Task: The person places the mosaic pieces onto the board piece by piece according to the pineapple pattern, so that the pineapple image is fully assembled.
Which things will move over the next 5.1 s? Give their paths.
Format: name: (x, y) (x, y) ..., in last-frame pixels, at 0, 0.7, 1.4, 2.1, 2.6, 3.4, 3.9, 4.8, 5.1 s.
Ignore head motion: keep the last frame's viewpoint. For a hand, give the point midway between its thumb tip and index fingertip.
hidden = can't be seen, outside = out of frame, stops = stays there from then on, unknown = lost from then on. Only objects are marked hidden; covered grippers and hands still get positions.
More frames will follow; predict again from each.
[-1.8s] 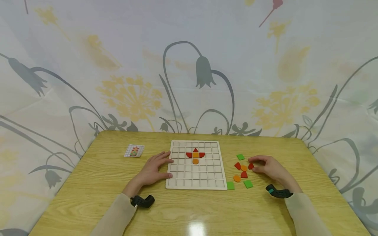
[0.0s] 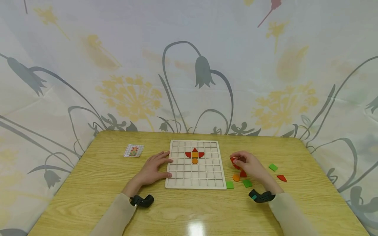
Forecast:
red quarter-circle piece: (234, 159) (210, 160) (203, 161) (201, 161) (201, 161) (202, 161) (201, 161) (204, 159) (205, 161)
right hand: (233, 158) (210, 159) (205, 160) (204, 160) (204, 160) (208, 158) (204, 161) (204, 157) (203, 158)

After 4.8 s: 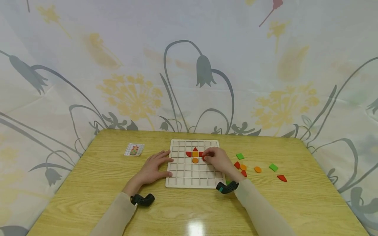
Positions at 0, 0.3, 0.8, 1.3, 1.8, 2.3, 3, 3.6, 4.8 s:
red quarter-circle piece: (237, 165) (237, 165) (237, 165) (237, 165) (237, 165) (237, 165) (238, 164) (230, 159) (199, 158)
right hand: (205, 157) (203, 157) (202, 159) (202, 160) (218, 155) (238, 161) (236, 163) (228, 160) (201, 159)

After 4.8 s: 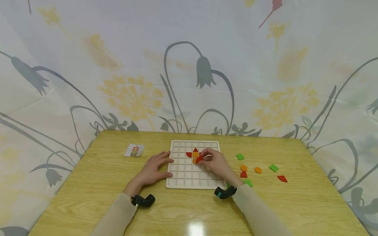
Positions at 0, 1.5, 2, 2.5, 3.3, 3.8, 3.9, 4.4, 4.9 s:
red quarter-circle piece: (199, 159) (189, 161) stops
right hand: (201, 160) (191, 160) (190, 161) (198, 153) (242, 158) (252, 158) (248, 157) (241, 155) (242, 155)

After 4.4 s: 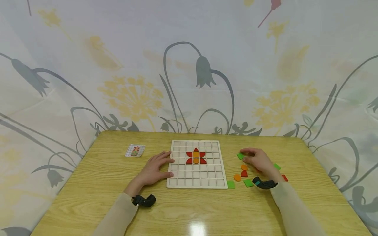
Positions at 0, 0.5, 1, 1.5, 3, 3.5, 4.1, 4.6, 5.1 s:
green square piece: (240, 156) (241, 157) (241, 156) (242, 156) (198, 168) stops
right hand: (242, 154) (242, 155) (243, 155) (242, 155) (200, 169) (200, 169) (199, 169) (198, 169) (204, 163)

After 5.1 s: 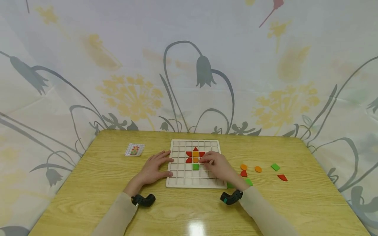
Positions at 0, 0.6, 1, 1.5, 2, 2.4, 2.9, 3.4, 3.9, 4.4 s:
orange round piece: (244, 167) (244, 167) (244, 167) (244, 167) (243, 167) (244, 165) (245, 162) (232, 160) (210, 164) (204, 168)
right hand: (203, 163) (238, 160) (244, 165) (244, 165) (243, 165) (244, 163) (243, 161) (230, 160) (210, 164) (204, 168)

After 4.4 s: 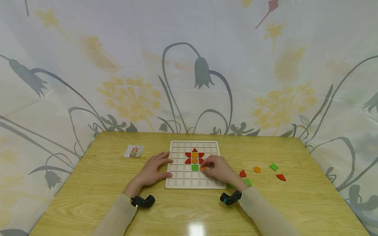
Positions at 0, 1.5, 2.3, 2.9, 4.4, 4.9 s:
orange round piece: (257, 170) (257, 170) (257, 169) (257, 170) (212, 169) (198, 169)
right hand: (203, 169) (222, 161) (256, 166) (257, 168) (211, 169) (197, 170)

